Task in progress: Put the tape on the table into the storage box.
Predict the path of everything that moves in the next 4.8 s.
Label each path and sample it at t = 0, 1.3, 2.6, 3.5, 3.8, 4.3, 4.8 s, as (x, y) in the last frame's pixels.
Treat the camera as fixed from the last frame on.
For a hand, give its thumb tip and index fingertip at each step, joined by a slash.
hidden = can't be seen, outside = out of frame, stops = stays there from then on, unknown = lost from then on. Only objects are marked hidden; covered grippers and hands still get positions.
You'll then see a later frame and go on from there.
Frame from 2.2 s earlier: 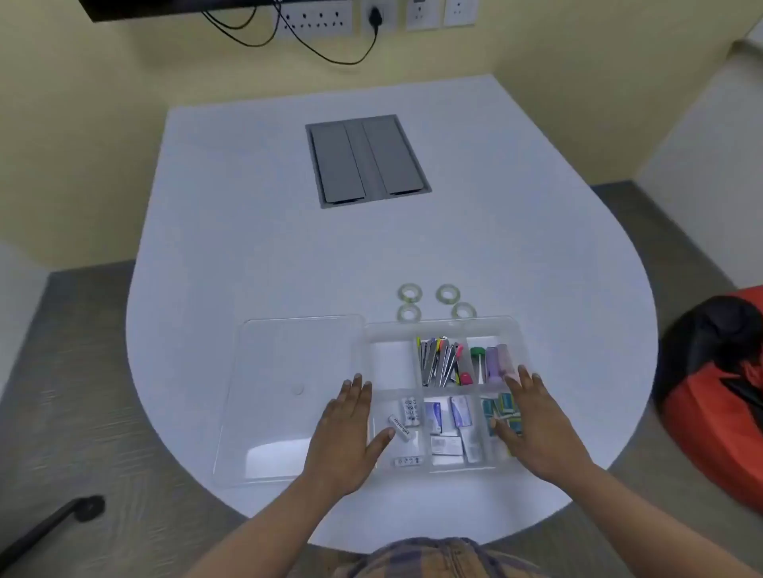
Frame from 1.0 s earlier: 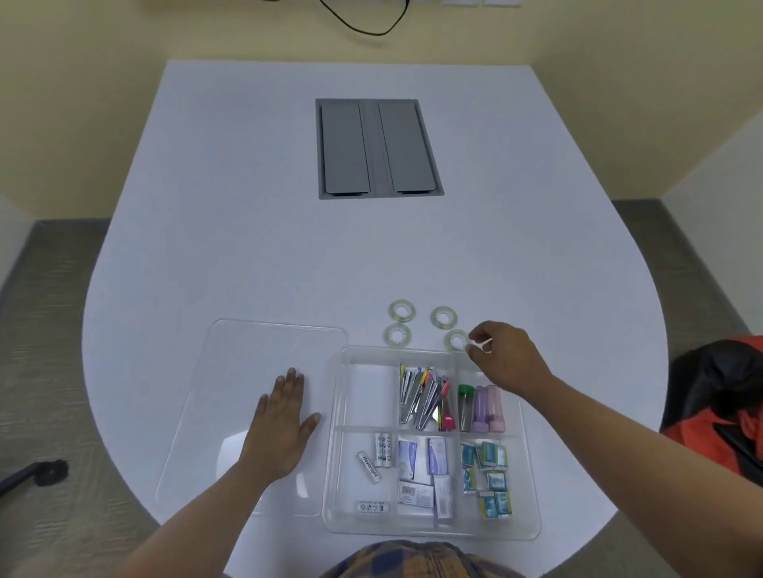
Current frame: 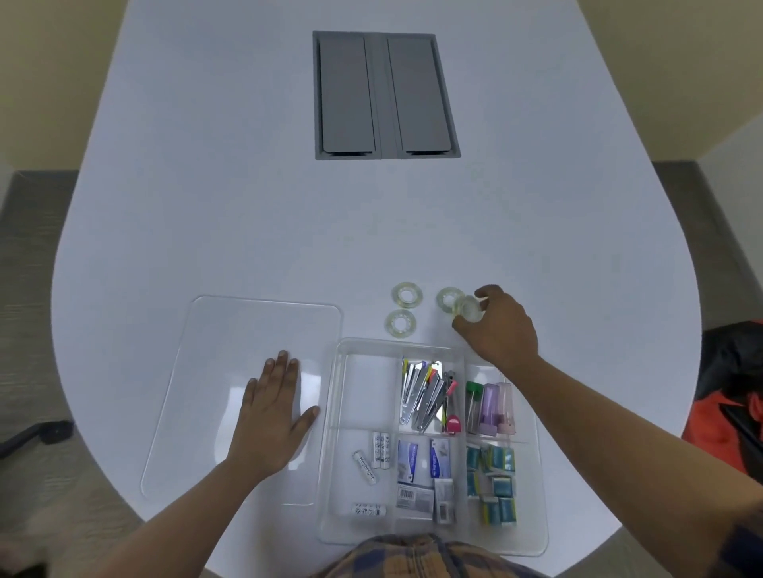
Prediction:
clear tape roll: (469, 310) (379, 412) stops
clear tape roll: (401, 323) (401, 323) (392, 323) (387, 382) (378, 383) (369, 393) (369, 393)
left hand: (317, 404)/(290, 360) (314, 410)/(291, 365) (322, 372)/(313, 344) (361, 395)/(365, 393) (358, 394)/(359, 397) (390, 323)/(387, 310) (403, 304)/(406, 281)
right hand: (456, 320)/(476, 297) (385, 379)/(377, 371) (402, 324)/(409, 328) (423, 335)/(424, 323) (432, 342)/(434, 335) (435, 342)/(444, 363) (435, 340)/(436, 357)

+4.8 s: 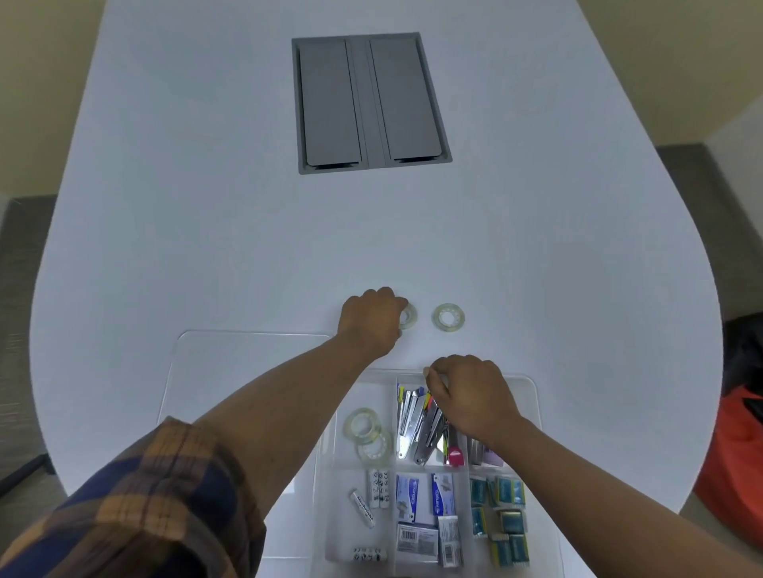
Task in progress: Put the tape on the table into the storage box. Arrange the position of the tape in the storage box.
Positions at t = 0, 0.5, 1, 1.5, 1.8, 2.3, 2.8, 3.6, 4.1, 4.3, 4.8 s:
clear tape roll: (404, 315) (392, 312) (348, 384) (358, 410) (353, 406) stops
clear tape roll: (448, 317) (449, 318) (443, 311) (431, 305) (432, 314) (404, 348) (373, 434) (361, 438) (341, 440) (342, 444) (349, 434)
left hand: (397, 326)/(399, 300) (398, 328)/(384, 312) (354, 404)/(345, 386) (359, 420)/(352, 414) (351, 424)/(347, 408) (298, 452)/(281, 420) (307, 488)/(282, 437) (305, 503)/(286, 442) (306, 495)/(286, 435) stops
right hand: (431, 366)/(434, 382) (442, 335)/(447, 321) (444, 327)/(454, 300) (440, 329)/(437, 292) (437, 327)/(433, 302) (408, 371)/(407, 354) (388, 446)/(380, 424) (371, 491)/(371, 453) (330, 488)/(332, 436) (354, 459)/(349, 432) (367, 443)/(376, 420)

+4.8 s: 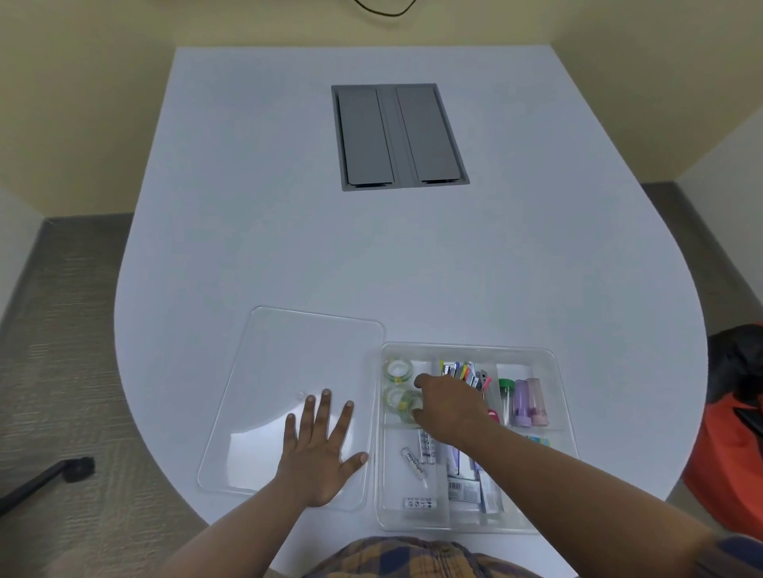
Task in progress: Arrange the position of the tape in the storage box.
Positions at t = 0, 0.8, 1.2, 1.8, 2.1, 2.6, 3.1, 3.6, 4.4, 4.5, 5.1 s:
right hand: (416, 404)/(421, 387) (420, 391)/(416, 376) (396, 386)/(402, 375) (411, 388)/(402, 380) (412, 387)/(404, 378) (417, 383)/(393, 368) (445, 393)/(427, 389) (428, 398)/(421, 393) (421, 384)/(416, 372) (417, 387)/(402, 365) (415, 404)/(404, 387)

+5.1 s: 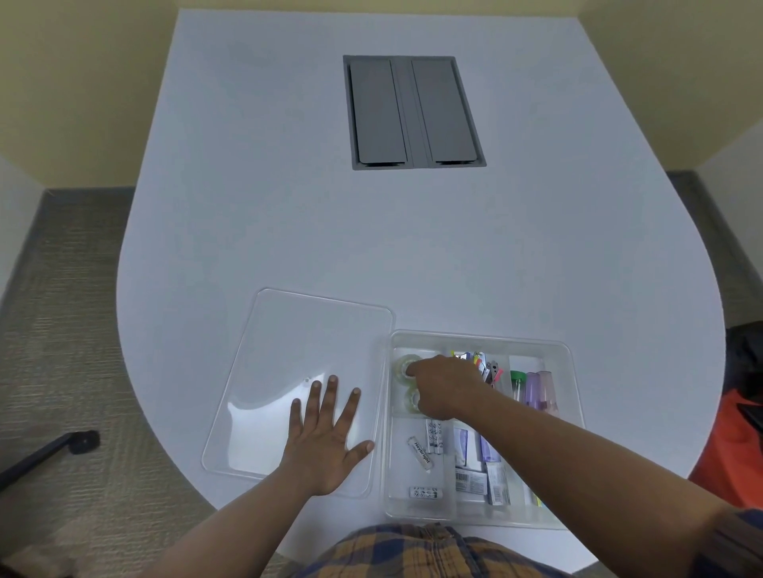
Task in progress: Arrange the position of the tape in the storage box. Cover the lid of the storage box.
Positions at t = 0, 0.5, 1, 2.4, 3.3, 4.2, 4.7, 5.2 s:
clear plastic lid: (302, 385) (302, 385) (294, 384) (431, 296) (437, 314) (497, 425) (488, 427) (486, 427)
left hand: (370, 439)/(352, 387) (372, 438)/(353, 385) (353, 458)/(343, 391) (299, 324)/(348, 308) (282, 347)/(236, 272) (401, 441)/(382, 415) (392, 445)/(380, 418) (391, 451)/(386, 435)
right hand: (424, 394)/(412, 376) (435, 422)/(434, 384) (435, 449)/(456, 392) (523, 338)/(563, 274) (567, 396)/(554, 393) (598, 451)/(598, 412) (589, 452)/(583, 416) (588, 459)/(576, 454)

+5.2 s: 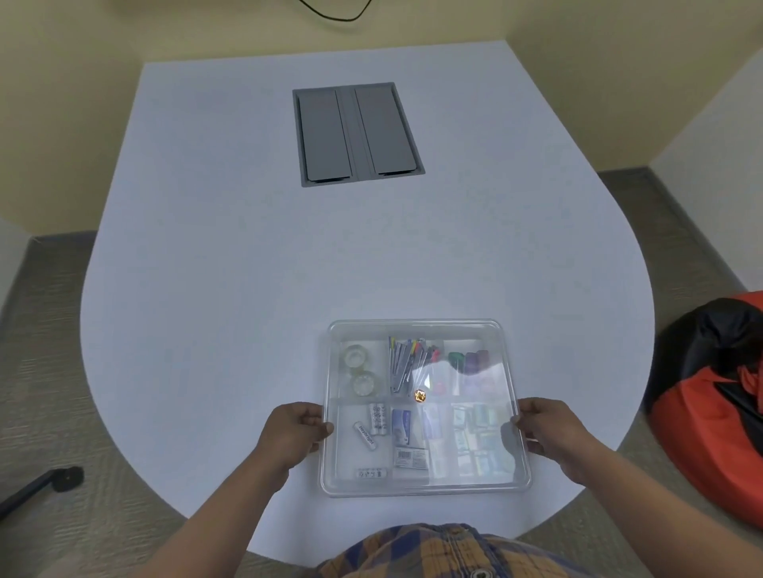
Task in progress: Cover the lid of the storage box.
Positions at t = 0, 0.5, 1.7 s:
clear plastic lid: (421, 402) (421, 401) (414, 365)
clear compartment storage box: (421, 406) (421, 405) (414, 371)
left hand: (331, 431)/(328, 419) (342, 433)/(342, 335) (333, 436)/(344, 343)
right hand: (519, 424)/(509, 421) (488, 411)/(493, 322) (493, 451)/(471, 352)

